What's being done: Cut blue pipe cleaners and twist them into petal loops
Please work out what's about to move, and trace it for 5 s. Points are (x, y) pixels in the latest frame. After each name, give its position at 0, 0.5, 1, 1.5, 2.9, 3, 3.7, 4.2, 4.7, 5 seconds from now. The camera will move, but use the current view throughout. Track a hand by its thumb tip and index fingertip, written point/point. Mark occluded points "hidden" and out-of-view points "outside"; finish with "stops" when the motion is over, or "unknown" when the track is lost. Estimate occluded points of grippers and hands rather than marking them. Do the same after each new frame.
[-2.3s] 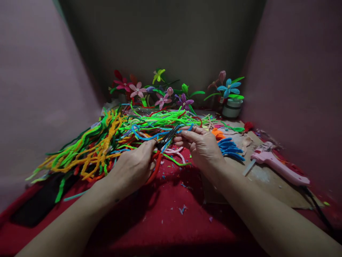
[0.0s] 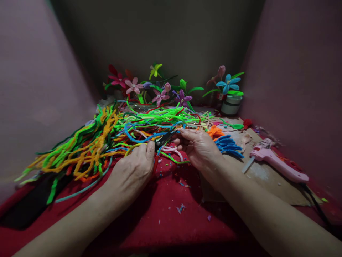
scissors with red and yellow handles: (157, 147) (160, 150) (161, 153) hidden (160, 151) (161, 151) (162, 154) stops
long blue pipe cleaner: (162, 133) (169, 133) stops
left hand: (145, 157)/(152, 146) (151, 161)/(160, 149) (149, 167)/(160, 148) unknown
right hand: (179, 131)/(179, 132) (177, 135)/(179, 135) (177, 135)/(179, 135) (179, 131)/(182, 129) (180, 135)/(186, 125) (180, 134)/(186, 125) (179, 137)/(185, 129) (182, 140)/(188, 131) (179, 137)/(187, 128) (180, 137)/(188, 127)

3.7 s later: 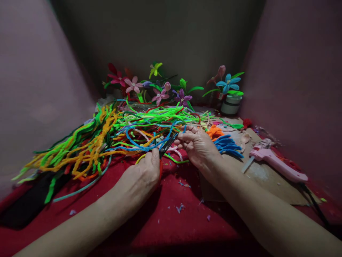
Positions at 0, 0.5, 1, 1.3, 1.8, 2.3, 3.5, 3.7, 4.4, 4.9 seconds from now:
scissors with red and yellow handles: (161, 153) (164, 154) (163, 154) (163, 154) (163, 154) (162, 154) (165, 178) stops
long blue pipe cleaner: (170, 133) (171, 134) (170, 134) (170, 134) (170, 134) (170, 134) (163, 138) (162, 137) (156, 137) (151, 141)
left hand: (148, 165)/(157, 151) (151, 166)/(158, 156) (151, 165)/(158, 156) (152, 165)/(159, 155) (150, 166)/(158, 154) (151, 166)/(157, 158) (167, 160)/(172, 152) (151, 137)/(156, 140) (141, 131)/(147, 133) (148, 135)/(147, 134)
right hand: (179, 137)/(185, 128) (182, 139)/(188, 130) (179, 137)/(187, 127) (180, 136)/(188, 126) (180, 138)/(184, 129) (180, 138)/(185, 128) (179, 133)/(183, 123) (176, 133)/(179, 129) (184, 124)/(185, 129) (176, 138)/(169, 114)

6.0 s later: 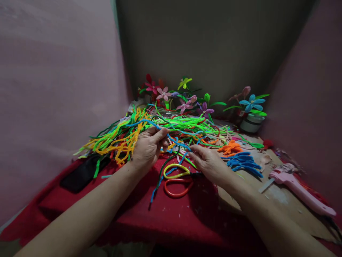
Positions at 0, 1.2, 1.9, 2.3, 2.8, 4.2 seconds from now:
scissors with red and yellow handles: (184, 178) (184, 178) (176, 150) (179, 148) (181, 149) (182, 152)
long blue pipe cleaner: (172, 140) (206, 138) (211, 134) (206, 135) stops
left hand: (170, 130)/(167, 134) (182, 147)/(181, 152) (176, 156)/(178, 151) (173, 153)/(180, 144) (173, 154)/(181, 144) (175, 157)/(183, 146)
right hand: (187, 154)/(188, 159) (208, 145)/(202, 147) (211, 141)/(204, 139) (207, 142)/(206, 147) (205, 146)/(211, 155) (205, 146)/(214, 156)

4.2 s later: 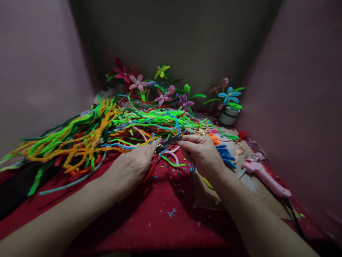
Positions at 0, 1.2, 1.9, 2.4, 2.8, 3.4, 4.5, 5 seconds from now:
scissors with red and yellow handles: (157, 151) (159, 155) (157, 169) (155, 182) stops
long blue pipe cleaner: (180, 133) (178, 131) (184, 128) (155, 147) (147, 148) (156, 158) (181, 178) (159, 160)
left hand: (147, 158)/(158, 144) (151, 164)/(163, 146) unknown
right hand: (179, 143)/(188, 154) (179, 147)/(188, 156) (181, 135)/(180, 144) (161, 153)/(160, 163) (159, 158)/(157, 169) (159, 174)/(159, 174) (157, 168)/(156, 171) (155, 169)/(153, 171)

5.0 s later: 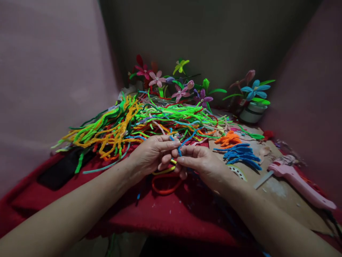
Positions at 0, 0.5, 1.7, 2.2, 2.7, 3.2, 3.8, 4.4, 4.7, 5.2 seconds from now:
scissors with red and yellow handles: (172, 176) (172, 176) (172, 176) (172, 176) (172, 176) (178, 172) (171, 157) (173, 143) (174, 143) (176, 142)
long blue pipe cleaner: (180, 153) (198, 184) (201, 185) (201, 183) (206, 181) (220, 162) (225, 163) (204, 133) (203, 134) (201, 135)
left hand: (180, 143)/(177, 150) (181, 148)/(174, 151) (181, 151)/(179, 155) (184, 156)/(183, 158) (181, 149)/(176, 159) (174, 172)/(172, 167) (168, 158)/(173, 153) (161, 147)/(170, 139) stops
right hand: (177, 160)/(175, 162) (179, 159)/(181, 160) (186, 157)/(186, 159) (185, 157)/(191, 160) (185, 156)/(193, 160) (205, 136)/(209, 139) (210, 132)/(207, 132) (204, 136)/(202, 140) (203, 137)/(202, 141) (202, 138)/(205, 143)

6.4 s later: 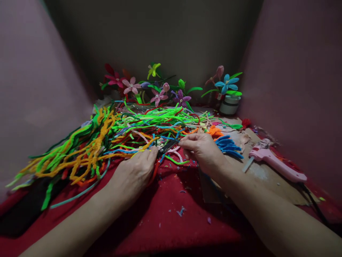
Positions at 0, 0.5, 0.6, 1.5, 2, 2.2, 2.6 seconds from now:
scissors with red and yellow handles: (159, 153) (161, 171) (166, 171) (152, 177) stops
long blue pipe cleaner: (178, 141) (201, 145) (198, 139) (159, 163) (162, 156) (174, 183) (176, 177)
left hand: (147, 164)/(156, 151) (160, 177)/(165, 171) (161, 177)/(165, 171) (141, 137)/(145, 141) (142, 139)/(143, 137) (151, 146)/(148, 144) (156, 145)/(158, 147)
right hand: (180, 145)/(183, 152) (196, 124)/(199, 123) (194, 126)/(197, 125) (158, 165)/(157, 175) (162, 163)/(160, 171) (159, 167)/(153, 173) (159, 165)/(158, 172)

